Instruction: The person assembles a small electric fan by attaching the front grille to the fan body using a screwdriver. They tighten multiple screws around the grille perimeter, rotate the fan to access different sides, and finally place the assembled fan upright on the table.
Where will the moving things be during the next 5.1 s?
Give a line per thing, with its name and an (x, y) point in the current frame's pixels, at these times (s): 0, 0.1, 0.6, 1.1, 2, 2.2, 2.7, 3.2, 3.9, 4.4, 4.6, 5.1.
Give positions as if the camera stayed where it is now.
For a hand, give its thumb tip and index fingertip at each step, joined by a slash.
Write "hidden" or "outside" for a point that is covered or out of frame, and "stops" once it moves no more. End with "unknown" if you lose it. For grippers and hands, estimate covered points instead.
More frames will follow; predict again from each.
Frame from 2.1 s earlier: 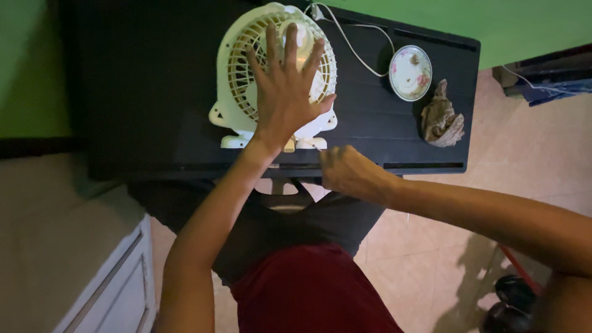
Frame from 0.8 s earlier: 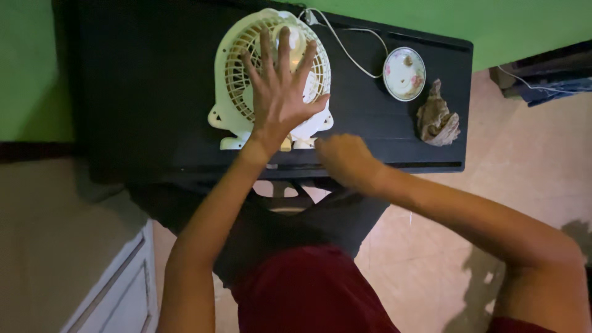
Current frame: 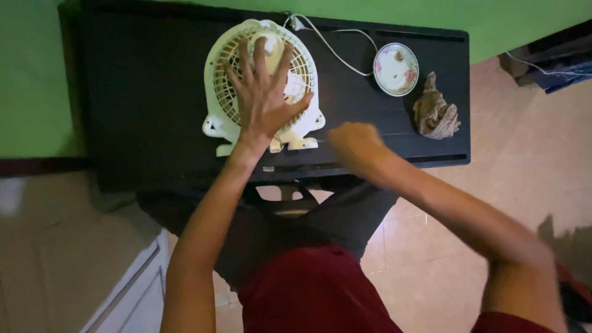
small yellow and white electric fan: (262, 86) (262, 86) (262, 82) (287, 66) (277, 79) (305, 81) (271, 88) (256, 86) (274, 83) (287, 58) (283, 59) (295, 52)
screwdriver with orange-brown handle: (333, 140) (352, 126) (365, 129) stops
white power cord with plug: (347, 64) (347, 64) (347, 64) (347, 64) (347, 64) (347, 64) (347, 64) (347, 64) outside outside outside (386, 8)
left hand: (316, 98)/(288, 41) (315, 95)/(286, 37) (283, 18)/(255, 20) outside (236, 28)/outside (283, 57)/outside (229, 53)/(205, 28) (275, 133)/(275, 69) (277, 114)/(287, 47) (300, 74)/(320, 13) (295, 77)/outside (254, 65)/(224, 24)
right hand: (343, 152)/(343, 149) (358, 135)/(358, 133) (309, 157)/(316, 133) (328, 138)/(330, 128) (349, 150)/(353, 126) (347, 138)/(361, 133) (309, 159)/(316, 144) (323, 96)/(295, 96) outside outside outside (362, 14)/(350, 13)

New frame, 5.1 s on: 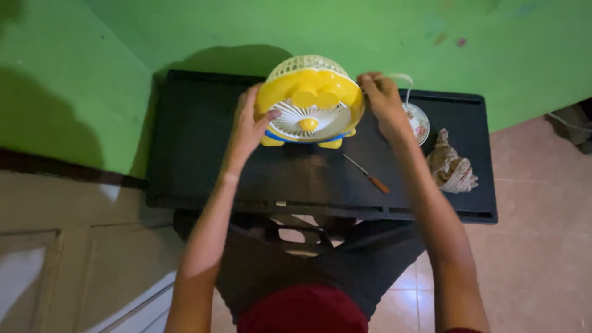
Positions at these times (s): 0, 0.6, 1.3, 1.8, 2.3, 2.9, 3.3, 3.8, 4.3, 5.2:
small yellow and white electric fan: (309, 102) (319, 100) (319, 100) (329, 94) (320, 86) (315, 81) stops
screwdriver with orange-brown handle: (367, 175) (367, 175) (367, 175) (367, 175) (367, 175) (423, 133) (411, 134) stops
crumpled brown rag: (450, 166) (450, 166) (450, 166) (450, 166) (450, 166) (450, 166) (458, 171) (459, 120) (471, 141) (471, 141)
white power cord with plug: (388, 76) outside (253, 71) (260, 98) (266, 120) (242, 109) stops
left hand: (279, 111)/(260, 85) (272, 29)/outside (198, 83)/(205, 87) (294, 124)/(281, 103) (289, 123)/(270, 98) (280, 140)/(252, 115) (273, 147)/(252, 124) (245, 153)/(232, 135) (231, 157)/(268, 123) (229, 170)/(260, 143)
right hand: (361, 77)/(355, 78) (255, 14)/outside (388, 67)/(388, 73) (352, 134)/(357, 112) (364, 149)/(373, 132) (413, 132)/(418, 129) (442, 174)/(454, 158) (450, 120)/(460, 105) (425, 170)/(388, 141) (422, 177)/(397, 147)

